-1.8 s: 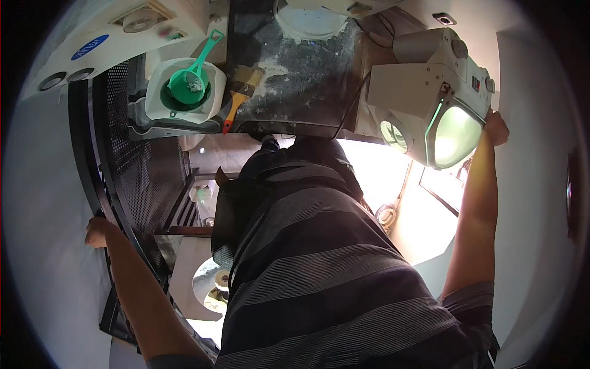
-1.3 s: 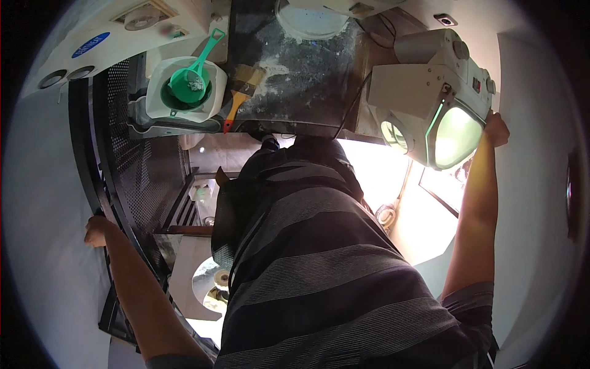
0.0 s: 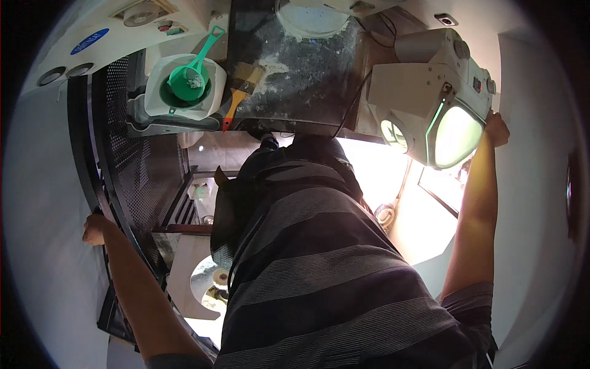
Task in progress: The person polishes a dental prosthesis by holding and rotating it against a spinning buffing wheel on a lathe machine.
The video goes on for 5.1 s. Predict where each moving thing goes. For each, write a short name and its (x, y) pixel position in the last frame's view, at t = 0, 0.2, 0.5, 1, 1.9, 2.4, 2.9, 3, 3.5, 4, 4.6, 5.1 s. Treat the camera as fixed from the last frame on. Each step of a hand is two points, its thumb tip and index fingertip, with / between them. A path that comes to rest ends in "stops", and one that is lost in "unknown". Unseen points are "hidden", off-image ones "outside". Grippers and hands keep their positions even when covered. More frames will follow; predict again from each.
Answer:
right hand: (492, 110)/(494, 121) (492, 111)/(496, 119) (493, 113)/(494, 119) (492, 108)/(495, 115) (494, 110)/(497, 113) (495, 102)/(497, 107) (491, 104)/(487, 98) (492, 106)/(489, 101) (492, 103)/(493, 104) (488, 99)/(489, 108) (497, 106)/(495, 109) (484, 103)/(488, 105)

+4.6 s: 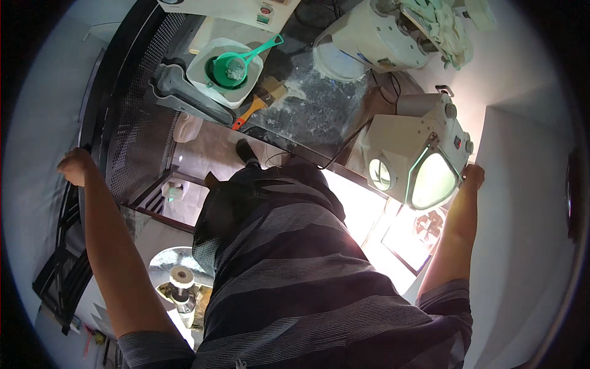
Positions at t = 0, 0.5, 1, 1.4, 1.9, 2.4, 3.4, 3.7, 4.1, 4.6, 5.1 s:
pink dental prosthesis: hidden hidden hidden hidden hidden (61, 164) (272, 303) (259, 321) (245, 344) (254, 360) outside
left hand: (69, 151)/(68, 165) (62, 159)/(62, 173) (67, 151)/(66, 165) (67, 150)/(67, 166) (68, 147)/(67, 162) (64, 154)/(65, 163) (262, 313)/(261, 307) (257, 329)/(255, 324) (247, 348)/(246, 345) (257, 366)/(256, 363) outside
right hand: (470, 168)/(468, 171) (458, 166)/(461, 168) (462, 167)/(466, 173) (470, 154)/(476, 154) (444, 151)/(452, 139) (441, 147)/(452, 137) (351, 213)/(361, 206) (317, 248)/(324, 243) (270, 300)/(271, 290) (210, 278)/(212, 270) (217, 284)/(222, 282)

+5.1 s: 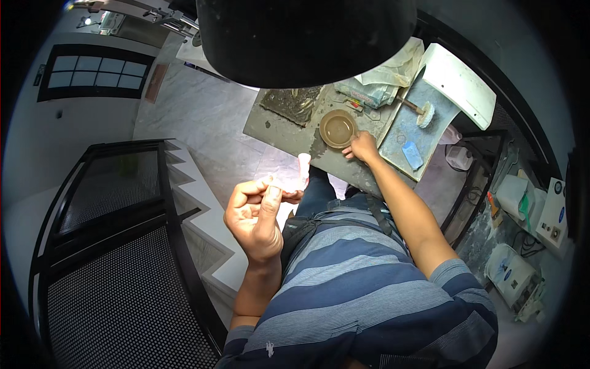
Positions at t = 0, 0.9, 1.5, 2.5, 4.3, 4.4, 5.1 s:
pink dental prosthesis: (296, 180) (295, 189) (296, 178) (303, 175) (403, 123) (402, 122) (408, 125)
left hand: (273, 187)/(271, 183) (264, 196)/(264, 194) (265, 187)/(263, 183) (292, 187)/(287, 182) (406, 117)/(402, 116) (405, 117)/(401, 117) (409, 120)/(408, 118)
right hand: (351, 135)/(348, 140) (379, 120)/(360, 110) (380, 119)/(360, 105) (374, 121)/(360, 105) (409, 128)/(403, 125) (409, 128)/(402, 125) (413, 130)/(407, 126)

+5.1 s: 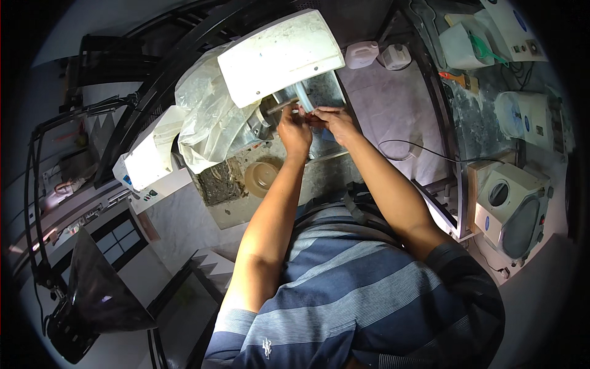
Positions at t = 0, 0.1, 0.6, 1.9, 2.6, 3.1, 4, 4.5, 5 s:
pink dental prosthesis: (306, 113) (303, 114) (299, 116) (305, 115) (300, 125) (299, 116) stops
left hand: (301, 110)/(299, 109) (299, 111)/(297, 109) (296, 111)/(294, 113) (301, 110)/(297, 112) (299, 128)/(295, 129) (293, 113)/(292, 109) (291, 109)/(293, 112) (293, 116)/(292, 113) (295, 119)/(294, 115)

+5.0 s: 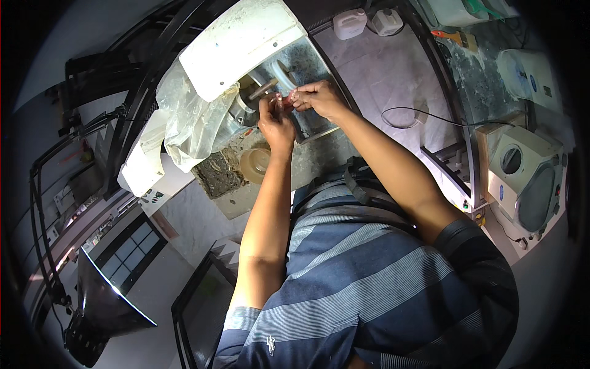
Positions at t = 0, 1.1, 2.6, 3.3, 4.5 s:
right hand: (294, 93)/(290, 94) (297, 86)/(295, 89) (293, 94)/(290, 94) (296, 91)/(293, 92) (299, 78)/(299, 79)

